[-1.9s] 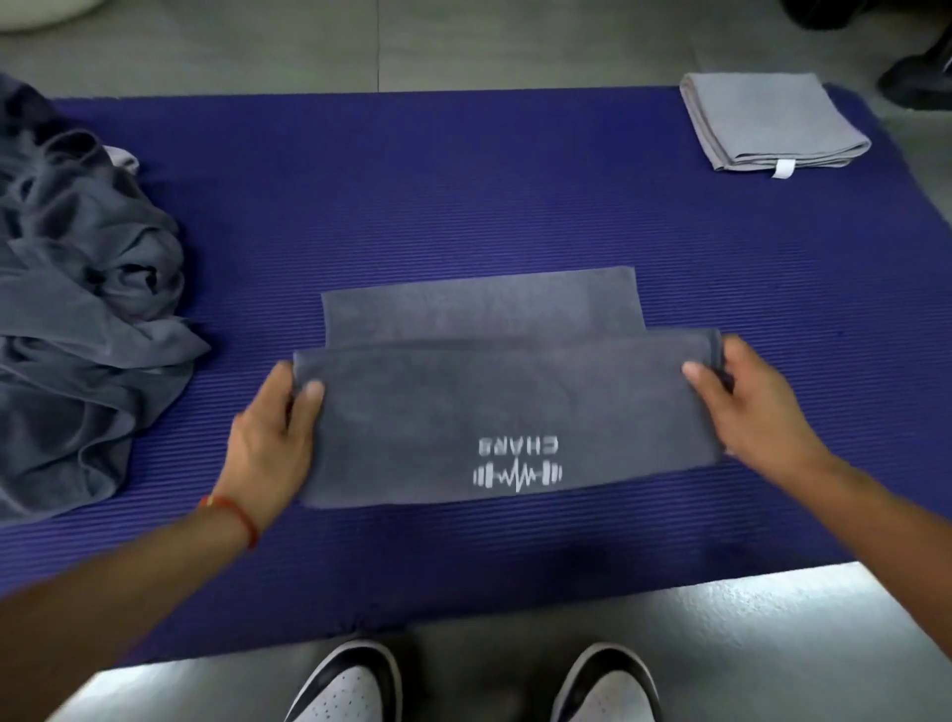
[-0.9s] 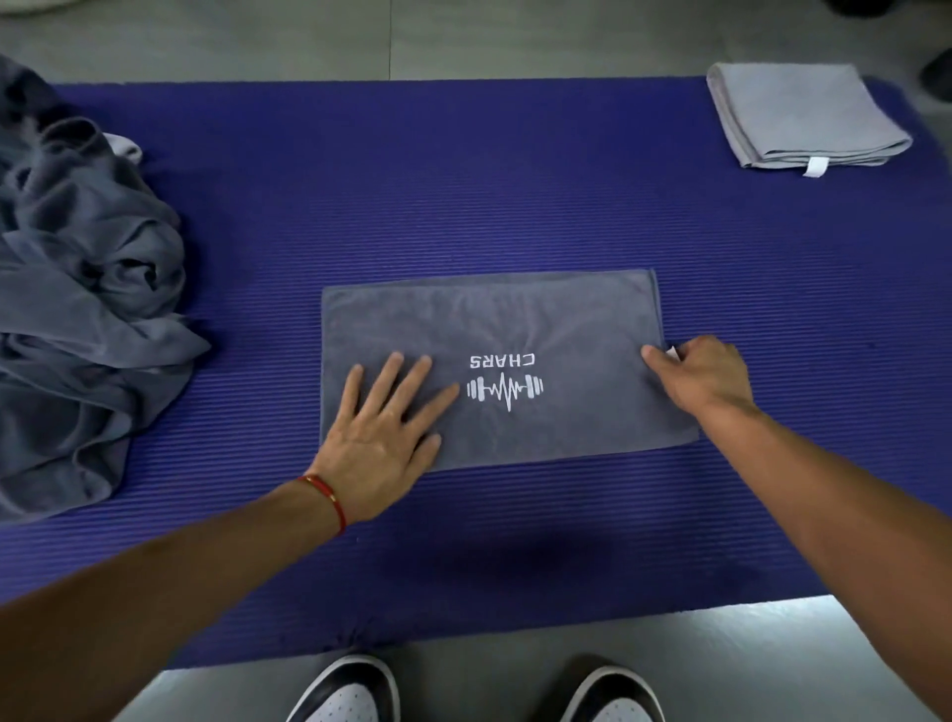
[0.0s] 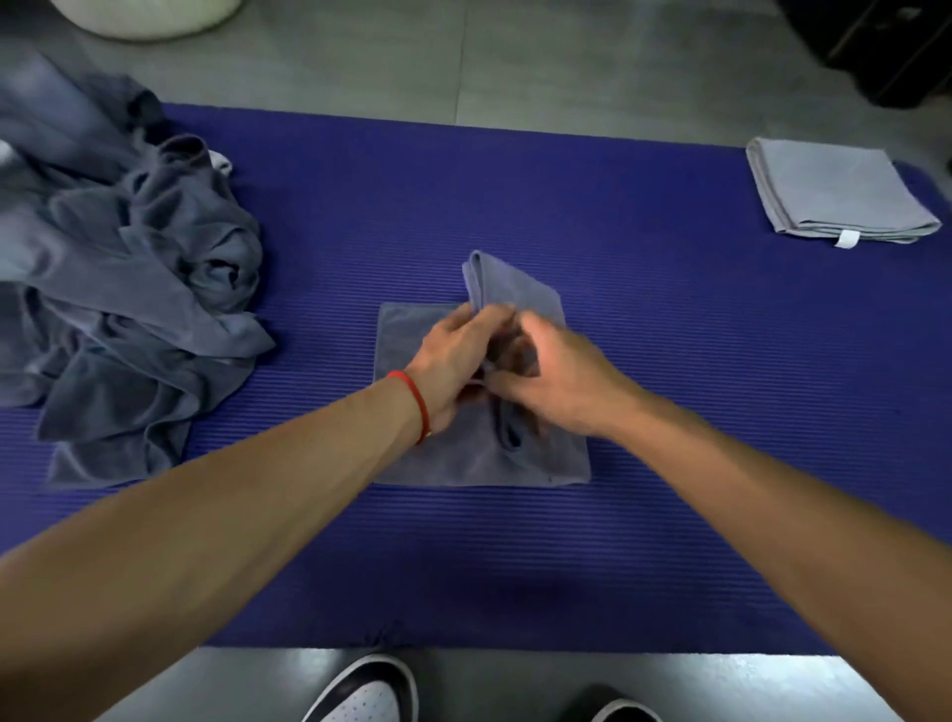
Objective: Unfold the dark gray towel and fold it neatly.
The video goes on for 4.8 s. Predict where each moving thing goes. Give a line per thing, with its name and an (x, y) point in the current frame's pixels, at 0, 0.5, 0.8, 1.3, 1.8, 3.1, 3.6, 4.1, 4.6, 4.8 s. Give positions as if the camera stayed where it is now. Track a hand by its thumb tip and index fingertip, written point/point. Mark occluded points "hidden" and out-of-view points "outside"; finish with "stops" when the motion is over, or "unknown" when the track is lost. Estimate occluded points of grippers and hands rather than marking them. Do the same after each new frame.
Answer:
dark gray towel with logo: (491, 402) (457, 392) (454, 390) (455, 391) (558, 372) outside (943, 176) (870, 160) (842, 160) (842, 160)
left hand: (511, 309)/(519, 324) (398, 357)/(404, 321) (403, 319)/(392, 296) (432, 337)/(437, 284) (482, 406)/(481, 394) outside/(914, 17) (925, 168)/(902, 106) (777, 203)/(759, 173) (581, 371)/(578, 286) (573, 368)/(578, 280)
right hand: (482, 370)/(494, 343) (513, 437)/(494, 390) (499, 386)/(487, 327) (508, 433)/(542, 427) (647, 296)/(686, 296) outside outside (897, 198)/(905, 169) (613, 354)/(623, 288) (617, 384)/(613, 300)

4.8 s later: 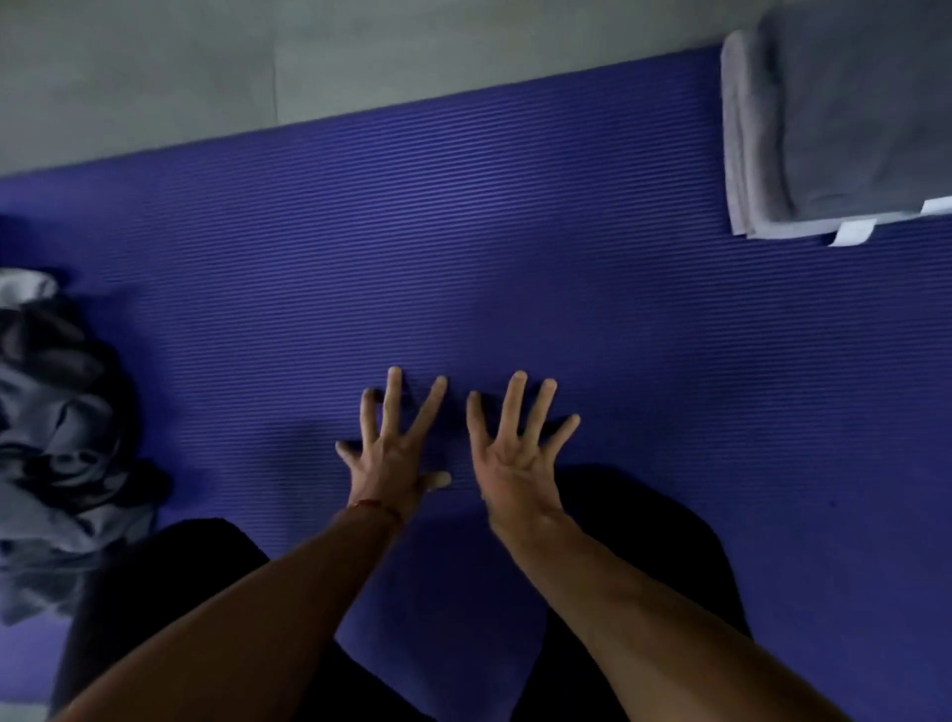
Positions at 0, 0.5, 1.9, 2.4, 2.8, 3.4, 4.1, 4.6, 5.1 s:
dark gray towel with logo: hidden hidden (89, 642) (281, 537) (264, 625) (316, 572) (327, 595) (334, 544) (303, 585)
left hand: (442, 476)/(433, 382) (448, 474)/(438, 373) (72, 644)/(8, 600) (265, 566)/(254, 519) (213, 638)/(215, 622) (190, 571)/(191, 567) (364, 652)/(344, 573) (372, 597)/(370, 569) (391, 606)/(383, 553)
right hand: (487, 493)/(483, 391) (490, 488)/(478, 385) (97, 631)/(89, 593) (412, 536)/(413, 457) (264, 652)/(237, 587) (333, 516)/(345, 502) (437, 560)/(416, 571) (517, 560)/(512, 488) (409, 577)/(427, 564)

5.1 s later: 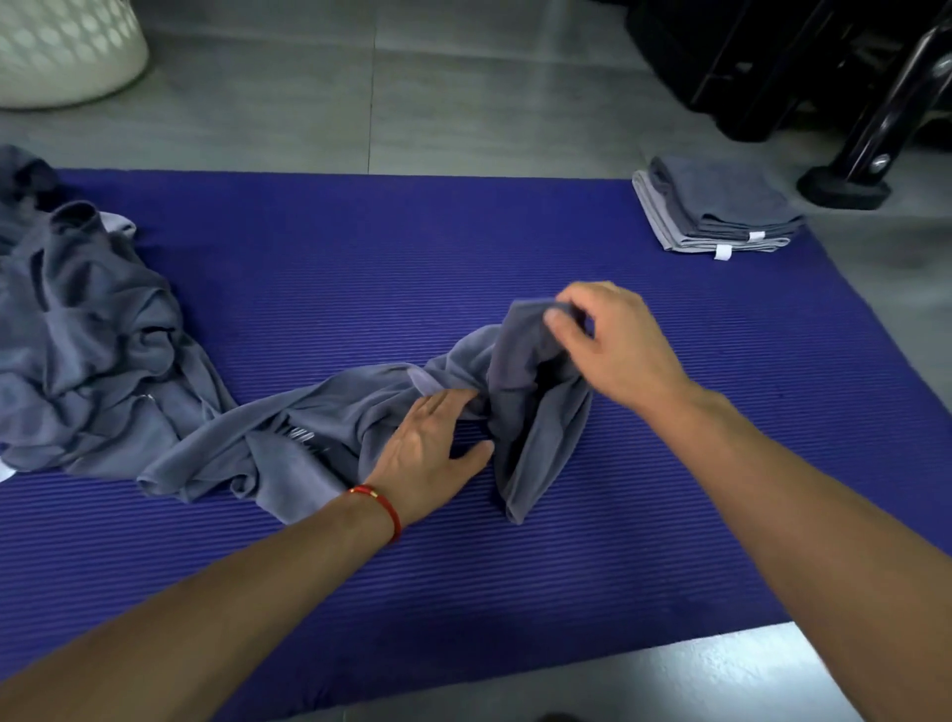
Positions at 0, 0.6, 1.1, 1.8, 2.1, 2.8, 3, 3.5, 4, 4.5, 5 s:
dark gray towel with logo: (409, 409) (449, 325) (459, 238) outside (649, 82) (769, 364) (773, 370) (713, 361) (686, 392) (665, 403) (562, 375)
left hand: (492, 439)/(482, 390) (405, 377)/(388, 406) (185, 146)/(190, 97) unknown
right hand: (552, 313)/(557, 321) outside/(628, 13) outside unknown

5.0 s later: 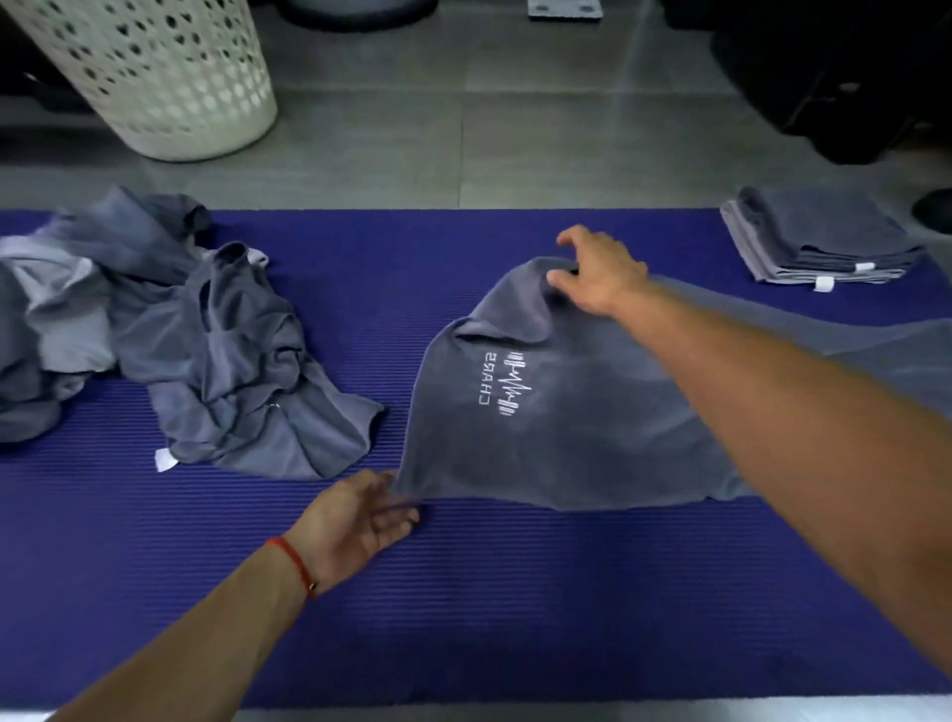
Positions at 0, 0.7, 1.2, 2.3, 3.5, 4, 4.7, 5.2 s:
dark gray towel with logo: (654, 409) (620, 395) (580, 401) (549, 452) (611, 453) (616, 452) (598, 450) (618, 451)
crumpled dark gray towel: (245, 365) (224, 346) (193, 367) stops
left hand: (392, 483)/(416, 482) (297, 437)/(304, 402) (426, 485)/(403, 464) (317, 538)/(311, 532) (485, 603)/(487, 580) (444, 588)/(458, 564) (420, 605)/(414, 579) (328, 599)/(337, 576)
right hand: (557, 270)/(559, 246) (518, 465)/(500, 429) (510, 349)/(492, 318) (434, 419)/(411, 397) (648, 624)/(627, 588) (623, 620)/(560, 602) (522, 577)/(516, 581) (570, 613)/(538, 578)

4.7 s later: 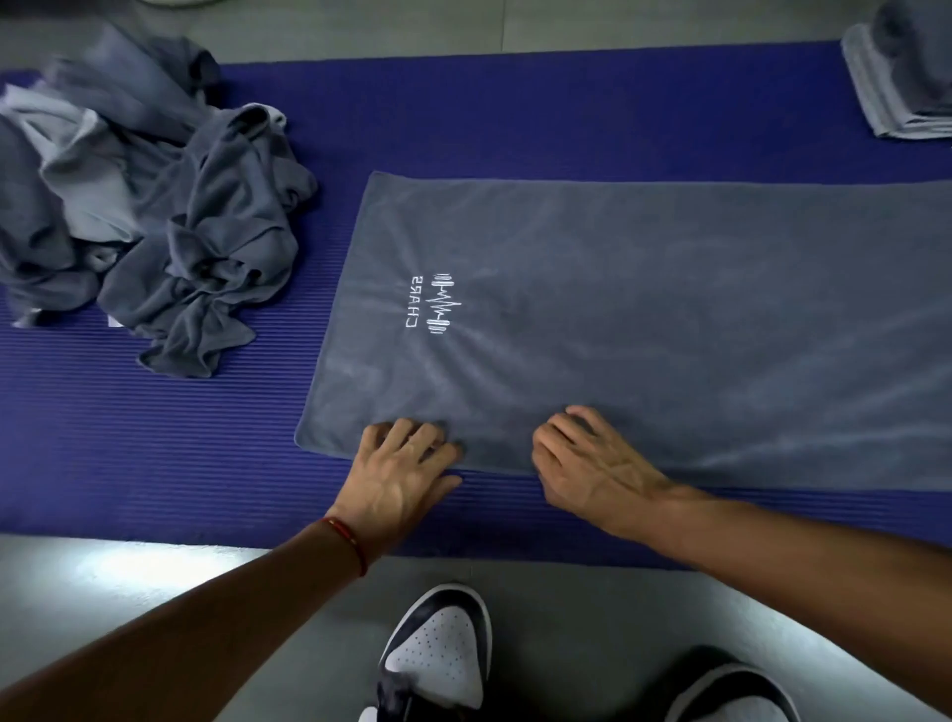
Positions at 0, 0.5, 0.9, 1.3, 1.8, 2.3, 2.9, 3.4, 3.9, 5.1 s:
dark gray towel with logo: (654, 327) (678, 329) (676, 329) (705, 315) (737, 318) (735, 322) (739, 322) (728, 322) (728, 316) (602, 345)
left hand: (457, 474)/(451, 451) (368, 463)/(375, 446) (518, 433)/(577, 394) (758, 410)/(790, 375) (747, 429)/(767, 381) (755, 428)/(773, 377) (758, 401)/(754, 358) (708, 224)/(700, 187) (703, 232)/(698, 188) (386, 219)/(393, 177)
right hand: (560, 455)/(554, 458) (609, 490)/(577, 456) (932, 520)/(922, 478) (923, 494)/(912, 469) (933, 496)/(917, 485) outside outside outside (885, 211)/outside (357, 494)/(326, 443)

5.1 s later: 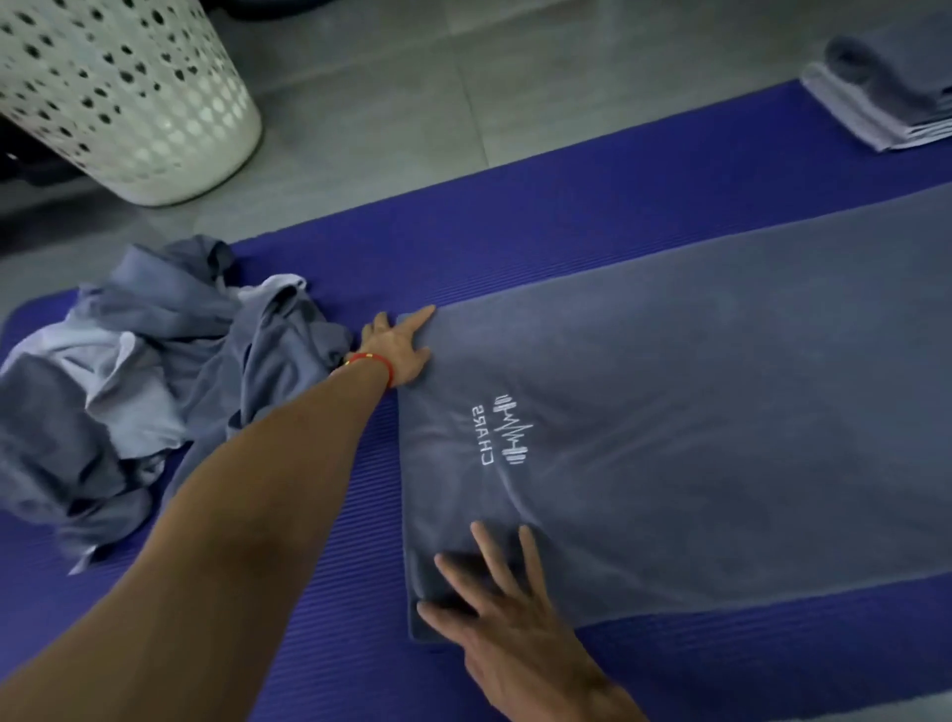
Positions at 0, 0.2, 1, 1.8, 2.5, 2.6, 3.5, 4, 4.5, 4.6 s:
dark gray towel with logo: (692, 424) (673, 422) (809, 376) outside outside outside outside outside (864, 26) (771, 68)
left hand: (428, 351)/(423, 307) (416, 345)/(426, 327) (434, 292)/(450, 284) outside outside outside outside outside outside outside
right hand: (488, 683)/(436, 626) (480, 686)/(424, 661) (698, 480)/(734, 468) outside outside outside outside outside outside outside

